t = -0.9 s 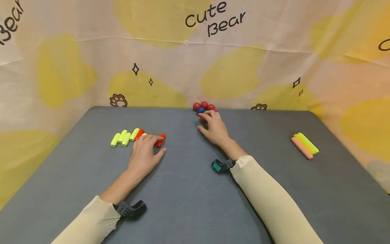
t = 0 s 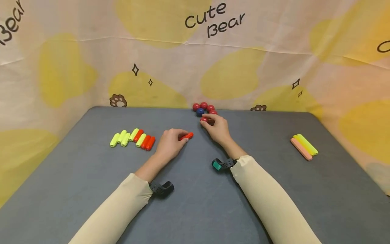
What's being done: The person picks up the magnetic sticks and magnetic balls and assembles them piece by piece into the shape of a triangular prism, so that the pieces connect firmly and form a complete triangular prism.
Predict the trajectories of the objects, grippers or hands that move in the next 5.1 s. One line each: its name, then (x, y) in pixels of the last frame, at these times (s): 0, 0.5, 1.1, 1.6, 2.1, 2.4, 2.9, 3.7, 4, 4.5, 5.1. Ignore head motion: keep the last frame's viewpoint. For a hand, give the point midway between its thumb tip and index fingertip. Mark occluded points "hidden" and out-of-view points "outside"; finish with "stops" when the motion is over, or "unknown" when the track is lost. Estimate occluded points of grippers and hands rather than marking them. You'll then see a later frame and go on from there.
short red magnetic stick: (187, 137) (200, 125) (202, 126) (210, 130) (212, 125) (222, 119) (225, 119) (220, 123) (216, 127) (218, 131) (219, 130)
red magnetic ball: (204, 121) (206, 119) (211, 122) (219, 130) (224, 127) (233, 122) (235, 122) (231, 127) (230, 128) (230, 133) (229, 141)
red magnetic ball: (213, 113) (213, 113) (213, 113) (213, 113) (213, 113) (213, 113) (214, 115) (211, 126) (207, 124) (211, 126) (212, 126)
left hand: (186, 135) (198, 125) (200, 126) (204, 128) (200, 120) (210, 113) (216, 115) (210, 123) (207, 123) (209, 124) (175, 138)
right hand: (199, 118) (204, 114) (206, 121) (206, 131) (211, 125) (221, 119) (224, 119) (218, 124) (216, 127) (211, 129) (212, 128)

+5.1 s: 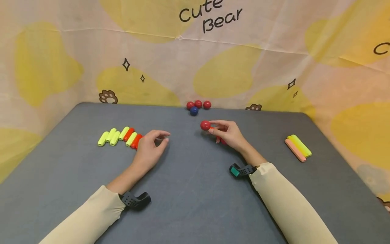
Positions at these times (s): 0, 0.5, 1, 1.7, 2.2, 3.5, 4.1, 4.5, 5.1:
short red magnetic stick: (213, 130) (212, 131) (212, 129) (217, 133) (218, 137) (219, 132) (217, 133) (215, 137) (214, 149)
red magnetic ball: (223, 141) (223, 140) (222, 141) (223, 141) (221, 147) (214, 142) (211, 143) (209, 148) (204, 159)
red magnetic ball: (205, 125) (205, 126) (204, 124) (210, 120) (215, 122) (226, 120) (225, 121) (222, 124) (222, 141)
short red magnetic stick: (143, 141) (144, 140) (159, 135) (206, 134) (205, 132) (212, 120) (212, 120) (208, 123) (206, 134)
red magnetic ball: (190, 105) (190, 105) (190, 105) (190, 105) (190, 105) (188, 108) (197, 120) (195, 123) (199, 130)
left hand: (167, 138) (145, 137) (163, 133) (205, 123) (206, 122) (190, 107) (196, 119) (194, 121) (198, 128)
right hand: (206, 127) (206, 128) (205, 125) (208, 121) (208, 122) (214, 118) (213, 120) (210, 123) (203, 132)

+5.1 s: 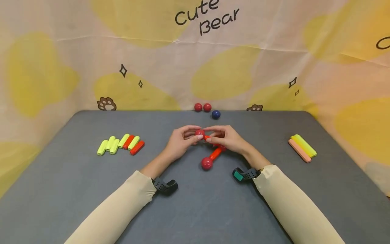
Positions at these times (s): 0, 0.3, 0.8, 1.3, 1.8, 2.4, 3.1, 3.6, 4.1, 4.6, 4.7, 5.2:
short red magnetic stick: (216, 153) (215, 152) (209, 145) (208, 144) (209, 145) (208, 145) (209, 146) (209, 146) (207, 147) (204, 145) stops
red magnetic ball: (207, 163) (206, 161) (196, 147) (195, 146) (196, 147) (195, 147) hidden hidden hidden (191, 146) stops
red magnetic ball: (224, 145) (223, 145) (221, 144) (221, 144) (221, 143) (220, 144) (220, 145) (221, 147) (219, 148) (218, 141) stops
short red magnetic stick: (208, 138) (210, 137) (215, 133) (215, 132) (215, 133) (214, 133) (215, 134) (214, 135) (211, 135) (209, 136) stops
red magnetic ball: (200, 134) (201, 132) (209, 121) (208, 121) (208, 122) (208, 122) (207, 122) (207, 124) (204, 126) (202, 128) stops
short red magnetic stick: (137, 148) (137, 148) (137, 148) (140, 143) (144, 141) (190, 139) (200, 135) (201, 135) (199, 136) stops
left hand: (199, 133) (185, 144) (141, 139) (138, 143) (148, 138) (189, 128) (205, 138) (203, 140) (201, 138) (182, 135) (172, 135) (139, 133)
right hand: (204, 136) (204, 134) (209, 123) (209, 123) (209, 123) (208, 124) (208, 124) (209, 126) (204, 130) (203, 135) stops

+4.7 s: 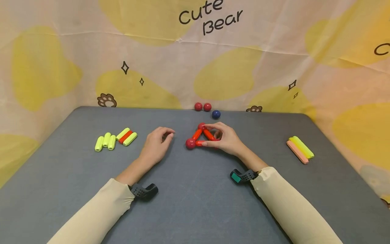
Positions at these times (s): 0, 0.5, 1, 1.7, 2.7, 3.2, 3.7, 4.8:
short yellow magnetic stick: (130, 139) (130, 139) (134, 137) (152, 137) (195, 120) (200, 121) stops
left hand: (172, 133) (139, 130) (133, 136) (151, 132) (193, 116) (199, 118) (199, 117) (191, 119)

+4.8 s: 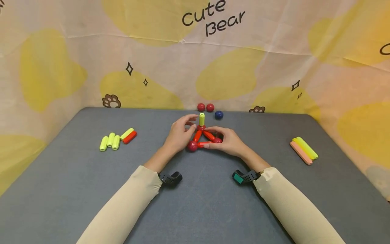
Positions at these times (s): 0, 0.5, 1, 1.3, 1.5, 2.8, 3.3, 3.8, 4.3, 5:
short red magnetic stick: (205, 145) (205, 145) (205, 145) (205, 145) (205, 145) (205, 145) (205, 145) (201, 146) (194, 148) (189, 146)
red magnetic ball: (193, 146) (193, 146) (193, 146) (193, 146) (193, 146) (193, 146) (193, 146) (189, 146) (185, 141) (188, 136)
red magnetic ball: (218, 142) (218, 142) (218, 142) (218, 142) (218, 142) (218, 142) (218, 142) (214, 148) (205, 157) (189, 158)
short red magnetic stick: (209, 136) (209, 136) (209, 136) (209, 136) (209, 136) (209, 136) (209, 136) (207, 137) (207, 146) (200, 151)
red magnetic ball: (202, 128) (202, 128) (202, 128) (202, 128) (202, 128) (202, 128) (202, 128) (201, 129) (209, 136) (212, 145)
short yellow magnetic stick: (202, 119) (202, 119) (202, 119) (202, 119) (202, 119) (202, 119) (202, 119) (202, 120) (210, 127) (213, 136)
short red magnetic stick: (130, 137) (130, 137) (130, 137) (137, 134) (138, 136) (172, 136) (186, 137) (188, 136) (185, 132) (188, 127)
left hand: (194, 120) (161, 129) (134, 132) (135, 133) (137, 134) (173, 134) (189, 136) (191, 137) (185, 135) (177, 130)
right hand: (203, 138) (203, 138) (203, 138) (203, 138) (203, 138) (202, 138) (201, 137) (202, 137) (205, 134) (203, 149)

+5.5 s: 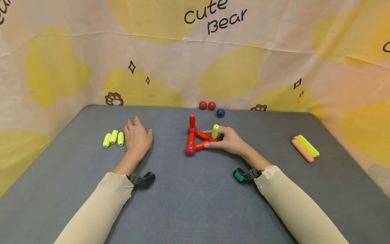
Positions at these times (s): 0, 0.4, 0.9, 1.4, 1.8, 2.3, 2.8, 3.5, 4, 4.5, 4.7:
short yellow magnetic stick: (143, 130) (151, 129) (158, 131) (166, 133) (167, 134) (189, 139) (192, 139) (189, 137) stops
blue magnetic ball: (221, 113) (221, 113) (221, 113) (221, 113) (221, 113) (221, 113) (221, 113) (221, 113) (221, 113) (218, 112) (209, 104)
left hand: (141, 122) (151, 124) (158, 123) (168, 126) (171, 128) (192, 134) (196, 137) stops
right hand: (206, 144) (205, 143) (203, 142) (203, 142) (202, 141) (202, 140) (203, 142) (214, 123) (218, 113) (213, 111) (204, 104)

